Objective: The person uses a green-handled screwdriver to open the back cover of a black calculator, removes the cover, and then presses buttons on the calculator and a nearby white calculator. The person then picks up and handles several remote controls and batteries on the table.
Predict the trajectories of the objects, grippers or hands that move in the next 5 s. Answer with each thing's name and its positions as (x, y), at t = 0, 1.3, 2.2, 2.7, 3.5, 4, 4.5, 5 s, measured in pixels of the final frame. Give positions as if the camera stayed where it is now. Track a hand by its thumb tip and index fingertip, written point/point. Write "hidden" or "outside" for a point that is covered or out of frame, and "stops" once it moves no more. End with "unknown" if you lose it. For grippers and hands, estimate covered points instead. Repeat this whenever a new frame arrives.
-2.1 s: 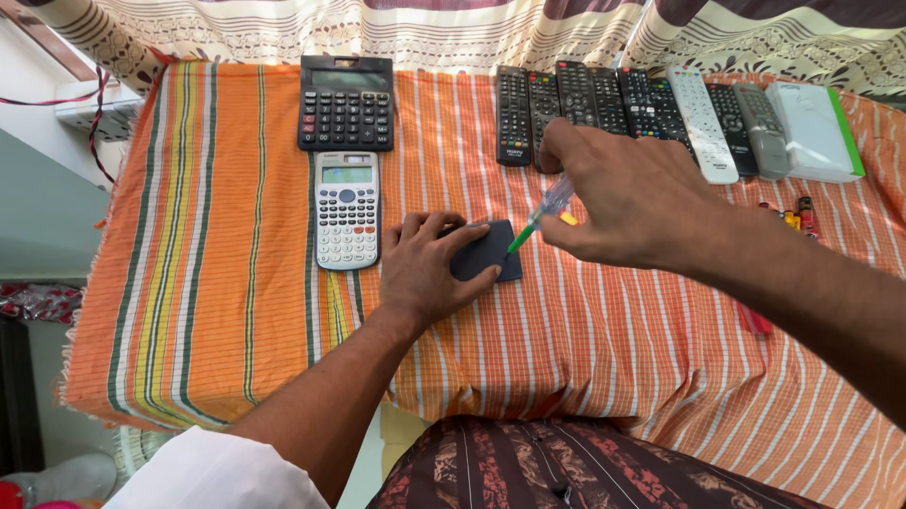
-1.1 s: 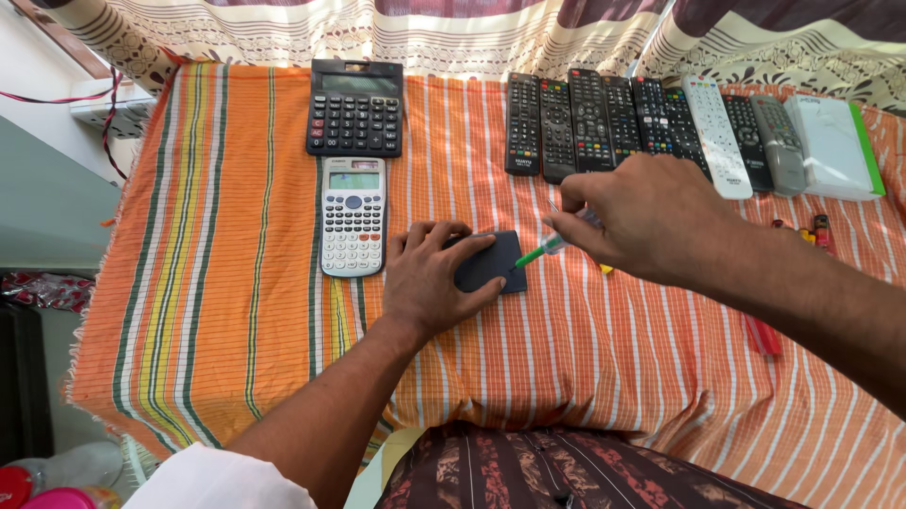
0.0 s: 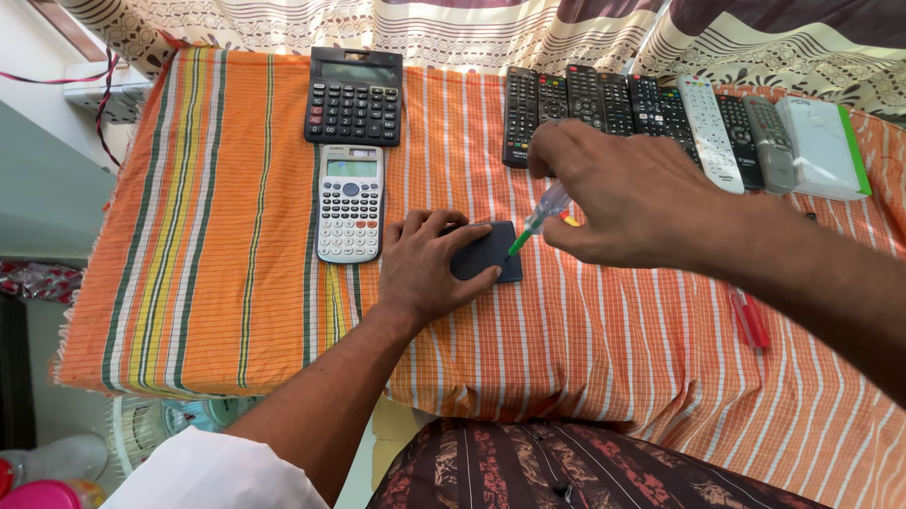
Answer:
green screwdriver with clear handle: (539, 215) (545, 224) (545, 222) (540, 218) (545, 218) (544, 219) (566, 210) (559, 195)
left hand: (496, 278)/(482, 233) (496, 276)/(483, 233) (495, 278)/(483, 232) (495, 277)/(484, 233) (495, 277)/(485, 231) (495, 276)/(483, 231) (485, 285)/(482, 228) (492, 282)/(472, 213)
right hand: (551, 219)/(550, 168) (552, 215)/(567, 197) (550, 223)/(581, 205) (549, 219)/(554, 192) (555, 223)/(547, 196) (532, 192)/(551, 183) (585, 211)/(595, 194) (578, 194)/(566, 195)

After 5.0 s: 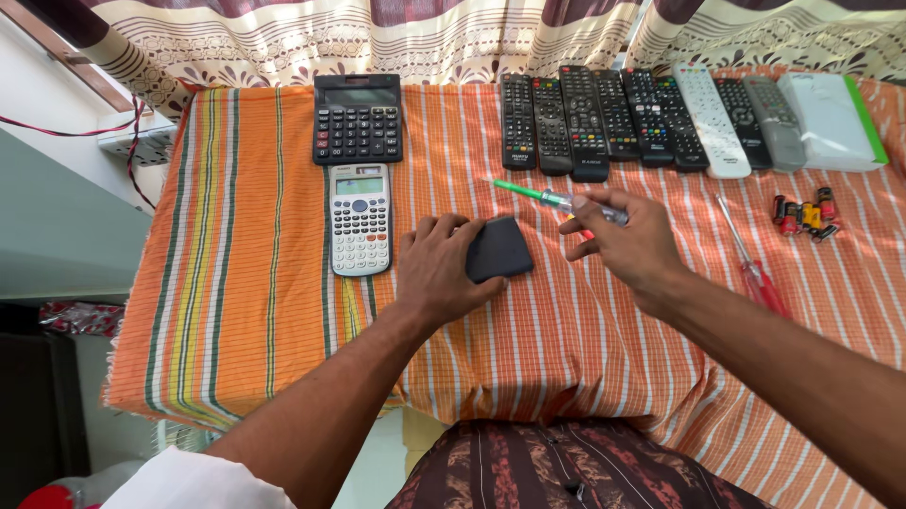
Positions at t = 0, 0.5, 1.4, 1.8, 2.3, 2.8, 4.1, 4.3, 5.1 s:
green screwdriver with clear handle: (556, 201) (515, 196) (508, 190) (538, 177) (540, 212) (538, 210) (526, 212) stops
left hand: (499, 289)/(475, 224) (527, 243)/(458, 214) (460, 242)/(442, 237) (486, 259)/(463, 226) (502, 275)/(487, 242) (502, 275)/(493, 252) (503, 274)/(491, 254) (503, 275)/(491, 253) (503, 276)/(481, 242)
right hand: (573, 198)/(564, 200) (553, 205)/(539, 219) (534, 190)/(522, 209) (560, 171)/(567, 161) (548, 207)/(560, 188) (548, 206)/(559, 184) (538, 212)/(544, 185) (528, 221)/(541, 192) (535, 217)/(546, 181)

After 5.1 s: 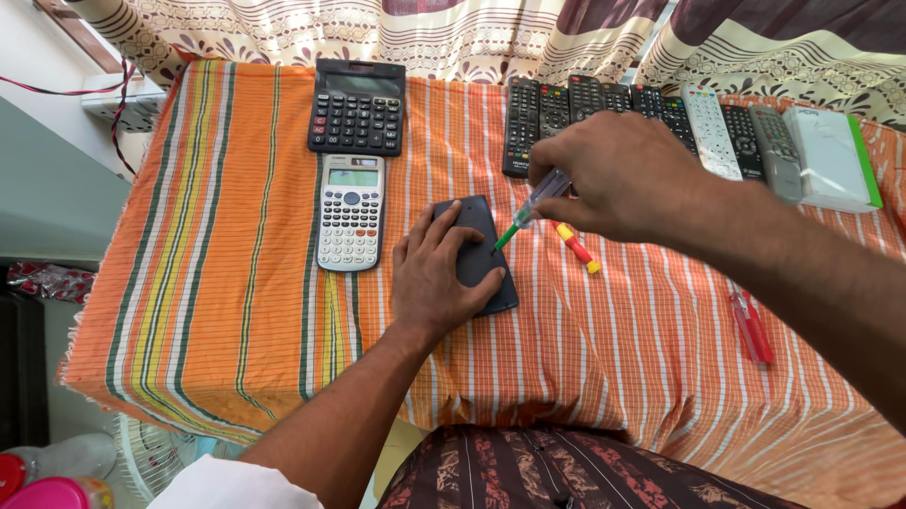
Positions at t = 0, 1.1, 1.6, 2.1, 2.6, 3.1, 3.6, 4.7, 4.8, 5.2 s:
green screwdriver with clear handle: (527, 213) (528, 200) (524, 193) (532, 186) (524, 199) (518, 217) (503, 224) (557, 231) (547, 262) (538, 274)
left hand: (497, 278)/(477, 241) (498, 274)/(486, 249) (499, 272)/(486, 244) (496, 272)/(484, 246) (498, 272)/(485, 244) (496, 275)/(483, 247) (497, 277)/(483, 250) (440, 259)/(433, 222) (443, 259)/(432, 219) (439, 267)/(426, 245)
right hand: (537, 222)/(551, 184) (517, 213)/(532, 183) (514, 208)/(523, 178) (520, 206)/(538, 179) (517, 211)/(526, 179) (513, 209)/(539, 187) (502, 223)/(515, 187) (587, 212)/(590, 230) (566, 240)/(577, 260) (549, 264)/(563, 270)

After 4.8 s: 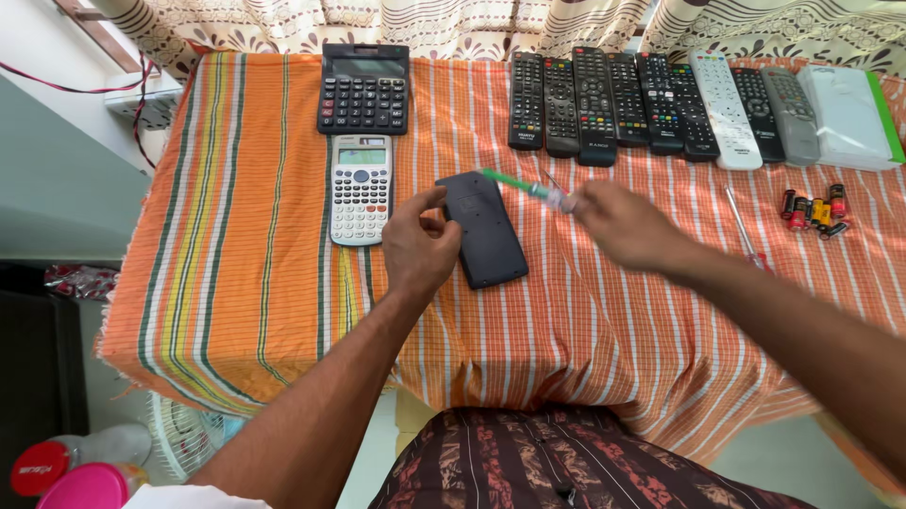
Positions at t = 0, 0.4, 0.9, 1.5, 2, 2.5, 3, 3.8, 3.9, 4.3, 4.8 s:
dark calculator with plain black back cover: (483, 229) (483, 229) (485, 228) (482, 224) (484, 226) (479, 221) (457, 199) (464, 209) stops
green screwdriver with clear handle: (544, 192) (538, 213) (512, 181) (512, 181) (512, 181) (512, 181) (512, 181) (512, 181) (512, 181) (512, 181) (548, 164)
left hand: (452, 225)/(440, 187) (449, 233)/(436, 214) (453, 229)/(444, 221) (449, 225)/(444, 217) (457, 206)/(445, 214) (445, 202)/(443, 208) (423, 216)/(436, 215) (430, 216)/(399, 248) (434, 216)/(398, 250) (451, 213)/(433, 231) (508, 248)/(507, 211)
right hand: (570, 200)/(582, 222) (556, 227)/(570, 234) (538, 219)/(548, 213) (513, 226)/(518, 214) (510, 235)/(518, 210) (515, 222)/(531, 179) (509, 250)/(527, 188) (521, 242)/(523, 192) (523, 241)/(524, 193) (548, 200)/(551, 179) (554, 213)/(553, 189)

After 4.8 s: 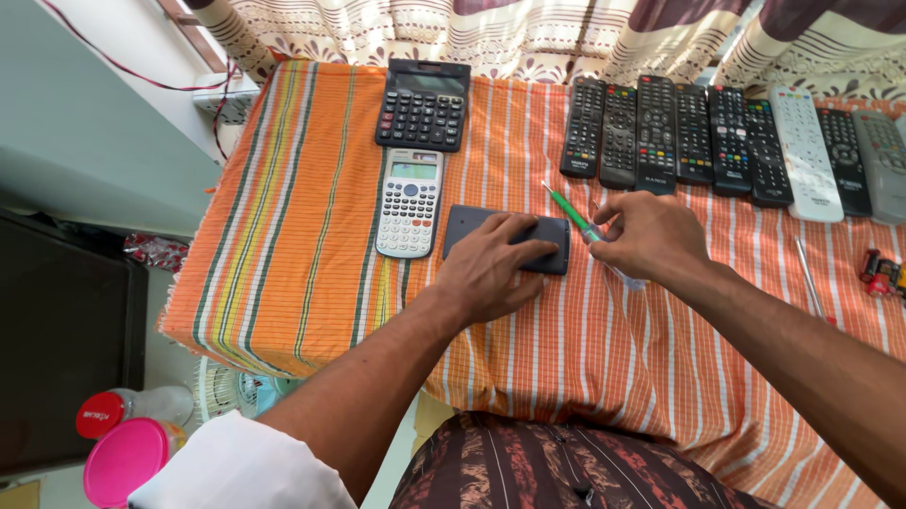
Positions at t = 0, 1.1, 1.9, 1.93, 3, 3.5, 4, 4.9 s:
green screwdriver with clear handle: (590, 233) (590, 185) (565, 190) (563, 189) (564, 202) (612, 201) (607, 219) (607, 238)
left hand: (545, 286)/(548, 247) (540, 279)/(544, 252) (548, 276)/(541, 223) stops
right hand: (598, 253)/(600, 226) (604, 184)/(600, 133) (591, 163)/(607, 141) (591, 163)/(607, 141) (595, 159)/(609, 139) (618, 163)/(633, 143) (621, 173)/(635, 152) (620, 191)/(613, 176)

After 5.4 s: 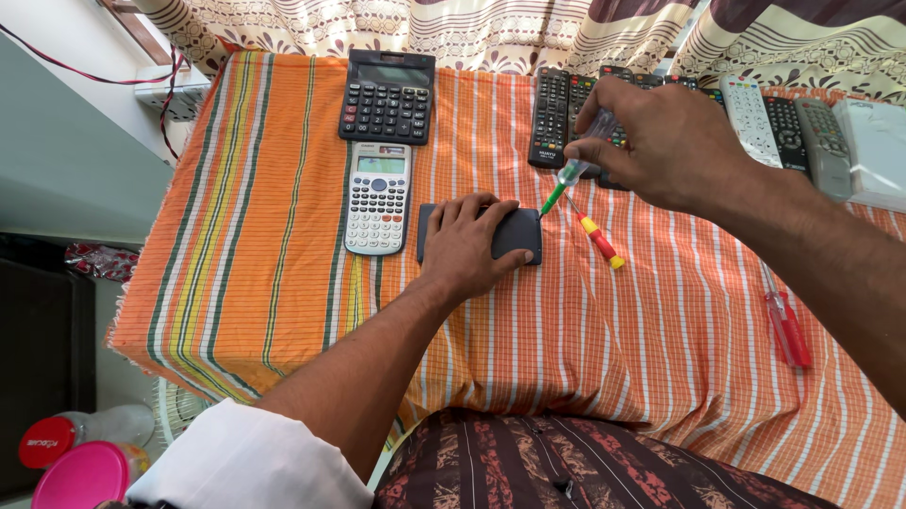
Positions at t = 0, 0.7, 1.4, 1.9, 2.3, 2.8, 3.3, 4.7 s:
green screwdriver with clear handle: (572, 170) (560, 174) (569, 174) (572, 172) (571, 172) (574, 174) (566, 176) (584, 195)
left hand: (528, 263)/(511, 205) (528, 261)/(532, 218) stops
right hand: (568, 154)/(592, 127) (570, 159)/(562, 151) (570, 163)/(592, 136) (583, 157)/(600, 129) (580, 160)/(599, 128) (579, 164)/(615, 134) (565, 170)/(592, 140) (588, 179)/(620, 154)

